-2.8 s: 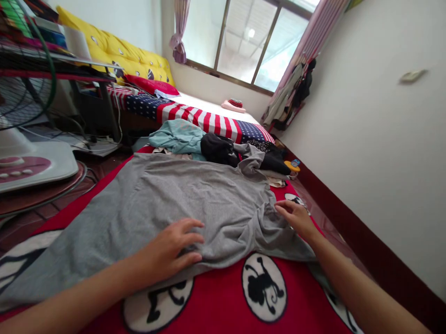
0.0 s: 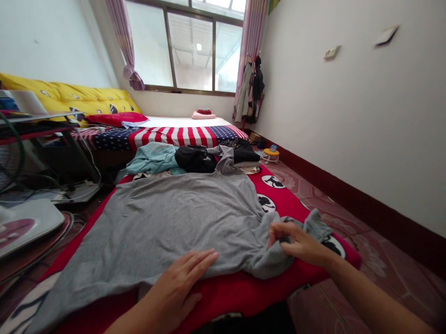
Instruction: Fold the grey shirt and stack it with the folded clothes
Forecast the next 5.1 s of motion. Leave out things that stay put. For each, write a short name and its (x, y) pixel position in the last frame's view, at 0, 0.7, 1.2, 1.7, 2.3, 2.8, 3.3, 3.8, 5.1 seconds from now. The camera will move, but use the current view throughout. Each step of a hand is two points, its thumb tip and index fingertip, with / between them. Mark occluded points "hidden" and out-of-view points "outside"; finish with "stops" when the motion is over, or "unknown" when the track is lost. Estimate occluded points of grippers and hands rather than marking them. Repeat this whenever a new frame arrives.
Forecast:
grey long-sleeved shirt: (180, 225) (186, 225) (181, 224) (175, 225) (178, 225) (178, 226) (180, 221) (181, 225) (191, 220)
left hand: (189, 290)/(217, 259) (203, 212)/(204, 200) (205, 213)/(203, 200) (206, 213)/(204, 200) (207, 213)/(204, 200) (207, 213)/(203, 200) (206, 212)/(203, 200) (208, 213)/(203, 200) (57, 330)/(96, 291)

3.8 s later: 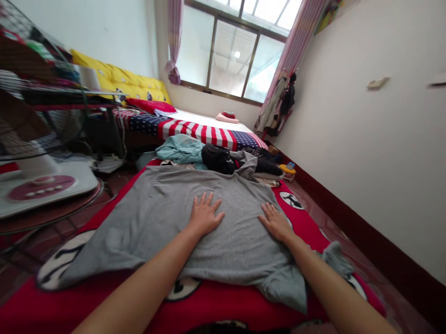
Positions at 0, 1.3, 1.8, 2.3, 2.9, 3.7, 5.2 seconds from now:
grey long-sleeved shirt: (195, 218) (209, 216) (214, 216) (217, 218) (213, 219) (205, 215) (209, 211)
left hand: (224, 213)/(220, 200) (88, 281)/(123, 257) (68, 284)/(96, 286) (166, 218)/(169, 207) (170, 178)/(163, 170) (195, 217)/(197, 201) (143, 274)/(166, 261)
right hand: (258, 215)/(260, 204) (238, 208)/(241, 199) (238, 208)/(240, 199) unknown

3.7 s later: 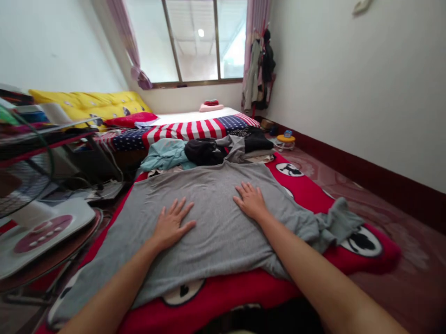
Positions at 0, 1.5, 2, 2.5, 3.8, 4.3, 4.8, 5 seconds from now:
grey long-sleeved shirt: (203, 213) (198, 211) (198, 217) (198, 207) (195, 200) (195, 200) (198, 199) (194, 199)
left hand: (193, 218)/(192, 202) (152, 286)/(170, 269) unknown
right hand: (234, 199)/(236, 189) (363, 228)/(363, 214) (317, 241)/(299, 232) (322, 223)/(314, 216) (286, 153)/(287, 138) (294, 210)/(300, 215) (288, 197)/(284, 196) (272, 197)/(274, 195)

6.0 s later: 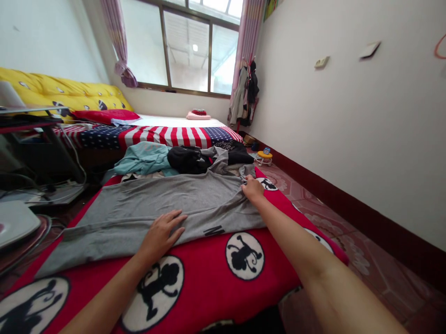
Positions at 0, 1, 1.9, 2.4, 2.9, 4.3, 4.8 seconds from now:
grey long-sleeved shirt: (171, 210) (174, 207) (183, 205) (183, 210) (175, 227) (164, 227) (164, 226)
left hand: (184, 228)/(187, 217) (181, 230)/(181, 212) (73, 262)/(87, 250) (47, 260)/(68, 250) (74, 256)/(87, 254) (183, 232)/(186, 232) (183, 232)/(187, 230)
right hand: (242, 185)/(245, 179) (223, 224)/(223, 206) unknown

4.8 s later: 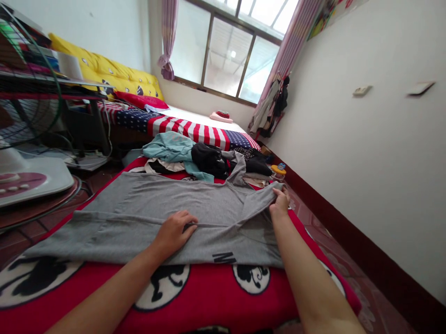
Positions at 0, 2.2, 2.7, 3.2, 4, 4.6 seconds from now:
grey long-sleeved shirt: (178, 215) (182, 223) (179, 217) (188, 218) (179, 215) (176, 215)
right hand: (272, 188)/(274, 184) (222, 193)/(205, 192) (254, 241)/(253, 234) (256, 229)/(258, 232) (285, 247)/(281, 240) (295, 253)/(287, 246)

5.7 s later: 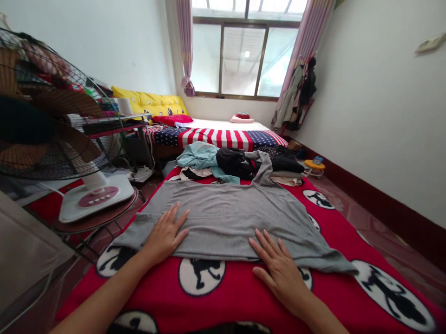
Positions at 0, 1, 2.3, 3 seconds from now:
grey long-sleeved shirt: (220, 221) (226, 222) (212, 226) (220, 221)
left hand: (187, 231)/(190, 213) (135, 242)/(162, 227) (224, 209)/(225, 197) (191, 188)/(201, 178)
right hand: (254, 267)/(248, 241) (329, 266)/(303, 250) (260, 157)/(263, 153) (288, 154)/(288, 153)

